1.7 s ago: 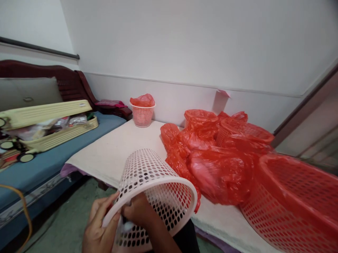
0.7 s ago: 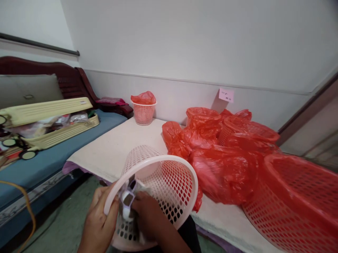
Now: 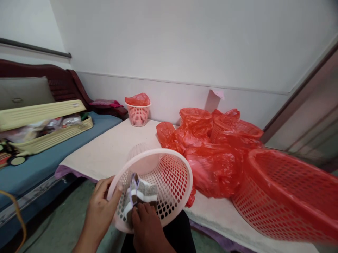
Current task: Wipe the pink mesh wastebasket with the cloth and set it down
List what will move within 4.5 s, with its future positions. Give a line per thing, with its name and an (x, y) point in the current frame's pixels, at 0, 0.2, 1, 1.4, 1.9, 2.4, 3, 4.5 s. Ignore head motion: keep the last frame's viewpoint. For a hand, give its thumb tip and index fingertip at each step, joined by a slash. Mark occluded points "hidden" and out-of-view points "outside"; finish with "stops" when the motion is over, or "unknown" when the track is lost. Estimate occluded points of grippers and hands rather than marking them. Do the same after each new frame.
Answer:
pink mesh wastebasket: (151, 184) (152, 178) (149, 191) (146, 187) (138, 186) (143, 181) (147, 194) (141, 188)
brown and white striped cloth: (137, 195) (134, 188) (140, 180) (136, 206) (128, 205) (122, 203) (138, 185) (121, 201)
left hand: (121, 187)/(119, 181) (124, 205)/(123, 199) (115, 211)/(112, 217) (110, 196)/(108, 197) (107, 185)/(104, 190) (110, 205)/(109, 207) (116, 208)/(115, 208) (103, 207)/(103, 208)
right hand: (134, 224)/(130, 208) (128, 222)/(126, 204) (141, 192)/(139, 189) (137, 242)/(137, 230) (131, 228)/(128, 217) (119, 234)/(118, 217) (131, 197)/(130, 191) (124, 219)/(122, 214)

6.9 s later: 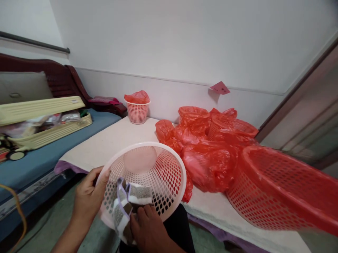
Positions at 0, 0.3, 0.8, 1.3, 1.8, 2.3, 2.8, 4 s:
pink mesh wastebasket: (143, 183) (150, 174) (149, 189) (148, 182) (139, 194) (136, 192) (143, 173) (135, 197)
brown and white striped cloth: (128, 203) (126, 190) (147, 186) (140, 195) (131, 192) (124, 206) (122, 196) (148, 191)
left hand: (108, 172)/(108, 170) (114, 191)/(114, 188) (109, 186)/(109, 178) (113, 182)/(112, 180) (102, 190)/(98, 189) (103, 178)/(99, 177) (108, 182)/(103, 183) (105, 184)/(100, 181)
right hand: (131, 226)/(129, 216) (122, 225)/(122, 208) (151, 205)/(150, 204) (141, 218)/(139, 210) (137, 205)/(136, 202) (130, 236)/(127, 224) (119, 230)/(120, 216) (157, 206)/(156, 206)

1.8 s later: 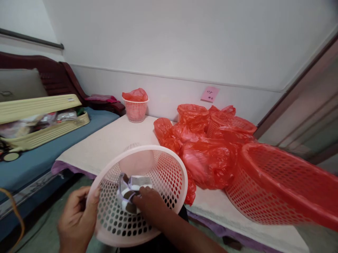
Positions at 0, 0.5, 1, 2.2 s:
pink mesh wastebasket: (138, 193) (136, 192) (142, 172) (135, 196)
brown and white striped cloth: (131, 191) (123, 205) (122, 196) (148, 189)
left hand: (101, 191)/(97, 190) (101, 178)/(97, 177) (106, 182)/(101, 183) (103, 185)/(99, 181)
right hand: (137, 204)/(136, 201) (130, 235)/(127, 224) (118, 230)/(120, 216) (157, 205)/(156, 204)

